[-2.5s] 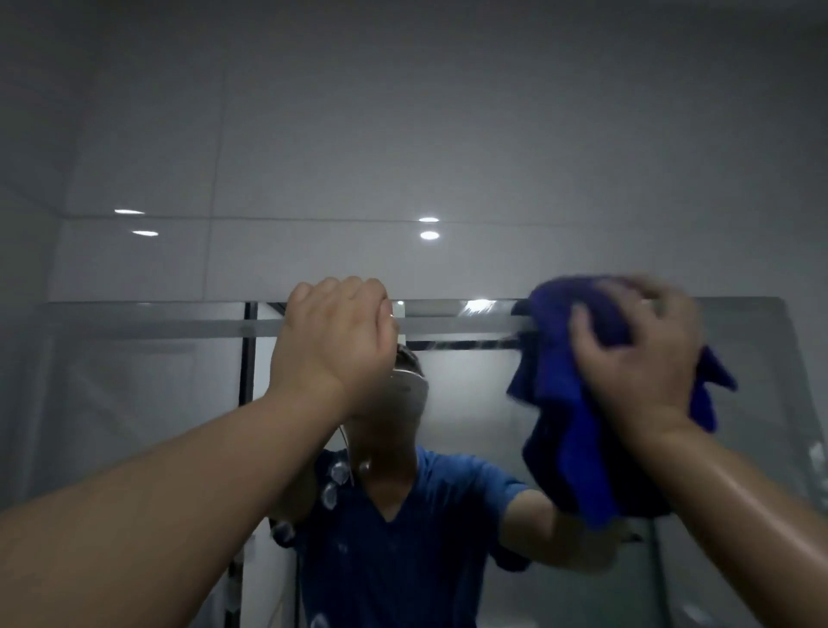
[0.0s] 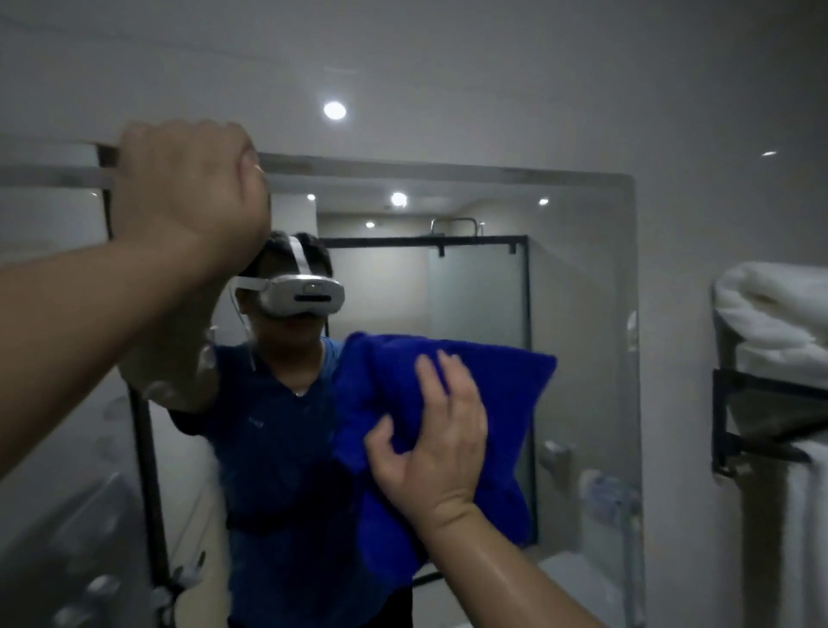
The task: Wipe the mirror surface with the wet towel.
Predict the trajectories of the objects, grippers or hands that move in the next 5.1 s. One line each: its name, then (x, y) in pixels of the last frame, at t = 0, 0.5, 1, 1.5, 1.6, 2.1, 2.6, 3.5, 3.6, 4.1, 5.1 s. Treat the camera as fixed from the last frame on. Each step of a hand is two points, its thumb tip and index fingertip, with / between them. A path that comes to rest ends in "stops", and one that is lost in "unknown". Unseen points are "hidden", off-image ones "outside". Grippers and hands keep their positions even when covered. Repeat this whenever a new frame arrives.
blue towel: (440, 421) (450, 505) (619, 368) (476, 490) (435, 570) (570, 612) (561, 442) (528, 484) (544, 512) (630, 461) (474, 361)
left hand: (250, 144)/(236, 170) (447, 336)/(468, 294) (458, 332)/(469, 281) (450, 335)/(465, 286) (450, 334)/(465, 285) (452, 337)/(462, 288) (448, 336)/(455, 289) (452, 333)/(466, 282) (452, 333)/(467, 282) (453, 341)/(466, 285) (496, 390)/(514, 311)
right hand: (389, 415)/(427, 356) (407, 522)/(417, 453) (603, 343)/(630, 316) (446, 494)/(467, 438) (413, 582)/(426, 521) (556, 614)/(558, 556) (556, 434)/(587, 404) (487, 507)/(517, 442) (500, 528)/(528, 466) (609, 456)/(662, 439) (509, 346)/(504, 349)

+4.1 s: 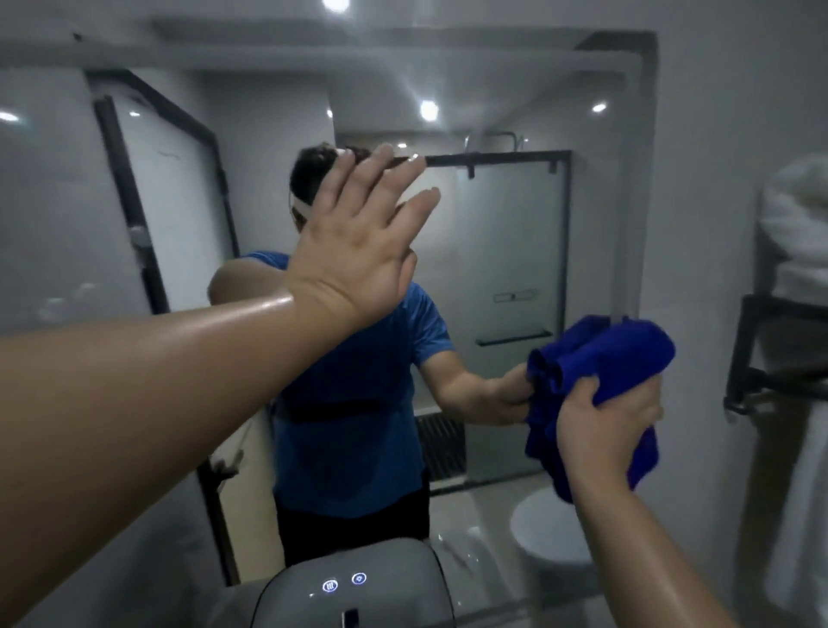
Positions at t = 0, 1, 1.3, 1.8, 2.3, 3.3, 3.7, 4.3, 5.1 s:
blue towel: (611, 388) (416, 270) (388, 274) (34, 119) (254, 202) (164, 139) (106, 298) (188, 369) (113, 468)
left hand: (405, 250)/(421, 185) (443, 303)/(460, 210) (400, 304)/(427, 226) outside (290, 210)/(250, 88) (197, 129)/(106, 4) (107, 315)/(69, 224) (226, 369)/(160, 288) (141, 485)/(124, 420)
right hand: (587, 382)/(654, 367) (481, 260)/(483, 266) (330, 41)/outside (297, 39)/(296, 39) (293, 40)/(300, 40) (296, 44)/(304, 47) (301, 56)/(298, 51) outside (191, 315)/(198, 301)

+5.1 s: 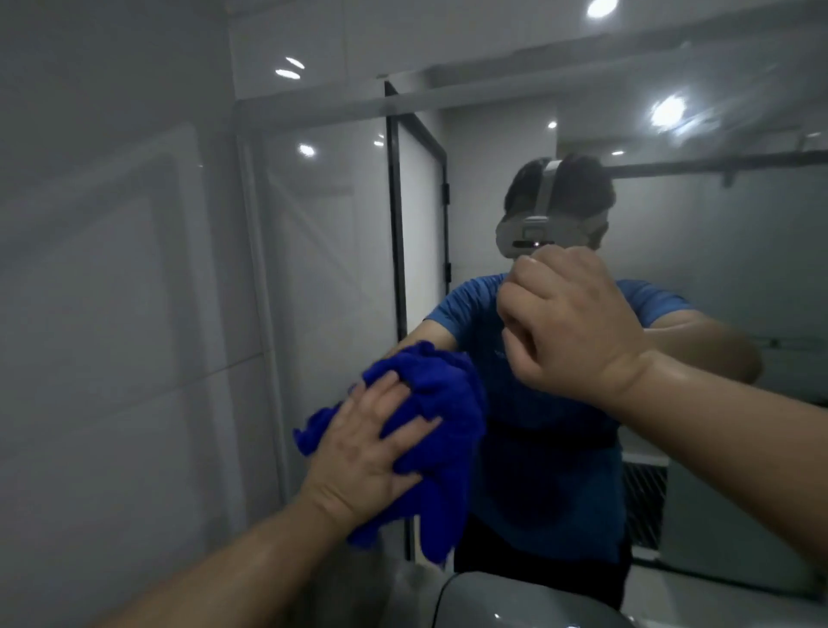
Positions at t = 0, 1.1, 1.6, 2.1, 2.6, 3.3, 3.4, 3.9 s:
blue towel: (414, 440) (318, 272) (482, 476) (359, 533) (411, 383) (339, 460) (321, 396) (408, 493)
left hand: (426, 461)/(430, 402) (325, 249)/(256, 211) (504, 509)/(492, 443) (358, 548)/(342, 493) (439, 396)/(391, 344) (340, 445)/(291, 404) (329, 383)/(276, 352) (433, 502)/(397, 449)
right hand: (513, 321)/(519, 309) (515, 312)/(522, 301) (518, 311)/(520, 288) (520, 314)/(525, 300) stops

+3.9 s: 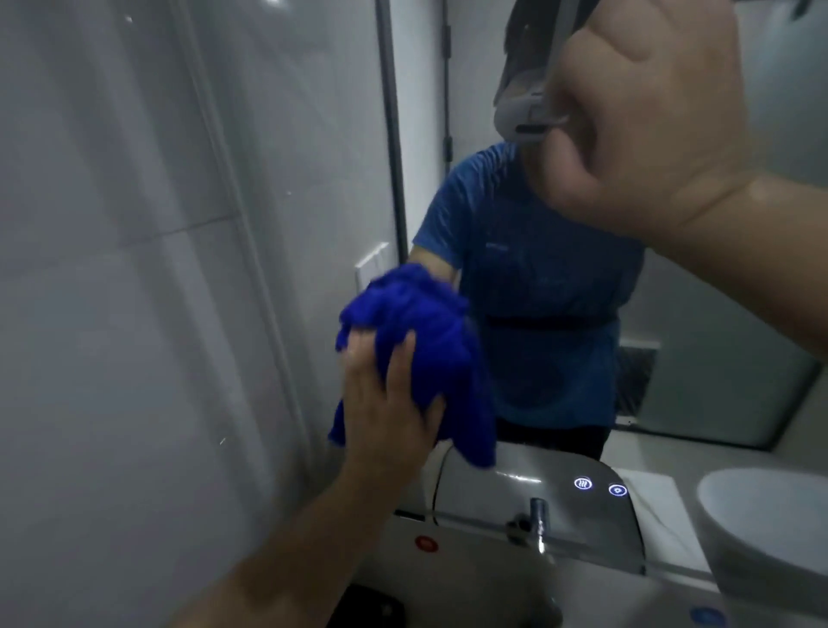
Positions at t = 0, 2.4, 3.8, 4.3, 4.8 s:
blue towel: (417, 363) outside hidden hidden hidden
left hand: (444, 371)/(402, 317) outside unknown
right hand: (562, 120)/(577, 102) outside unknown

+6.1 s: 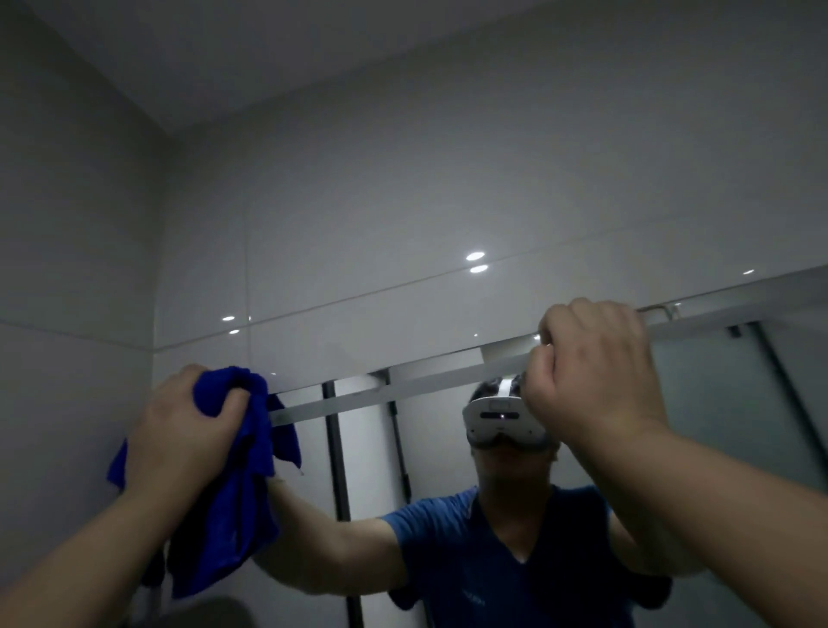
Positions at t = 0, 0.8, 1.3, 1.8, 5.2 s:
blue towel: (220, 473) (443, 423) (666, 394) (770, 368) hidden
left hand: (241, 391)/(230, 398) (468, 345)/(435, 349) (704, 285)/(632, 298) (722, 258)/(671, 228) outside/(804, 469)
right hand: (553, 349)/(558, 351) (757, 326)/(734, 303) (757, 311)/(727, 306) (750, 311)/(758, 245) unknown

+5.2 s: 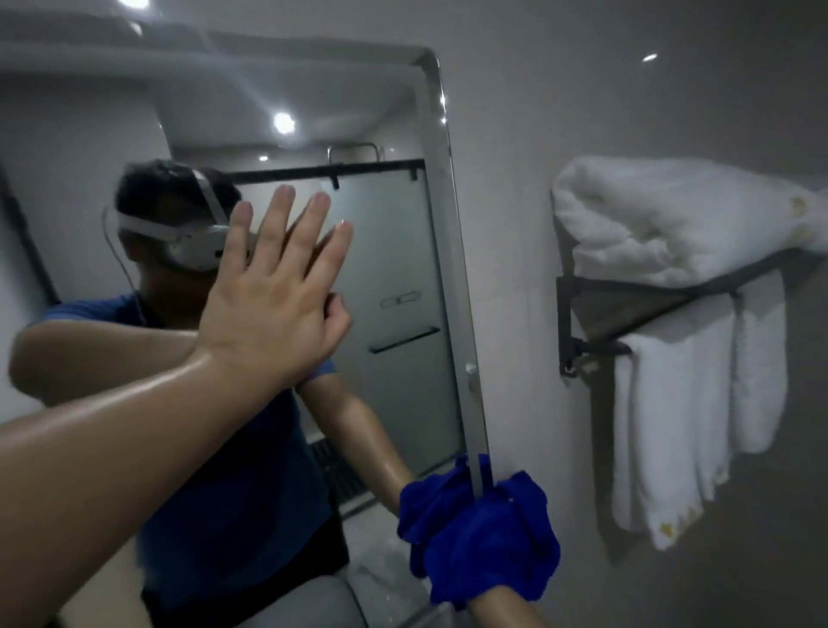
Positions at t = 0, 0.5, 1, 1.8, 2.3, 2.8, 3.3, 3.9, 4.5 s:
blue towel: hidden hidden outside (471, 409) (456, 391) (495, 490) (490, 312) (469, 369) (443, 463)
left hand: (335, 292)/(338, 213) (336, 294)/(340, 215) (339, 293)/(339, 213) (338, 295)/(340, 215) (337, 294)/(338, 215) (334, 293)/(338, 214) (340, 291)/(340, 213) (339, 293)/(337, 220) (432, 365)/(437, 385)

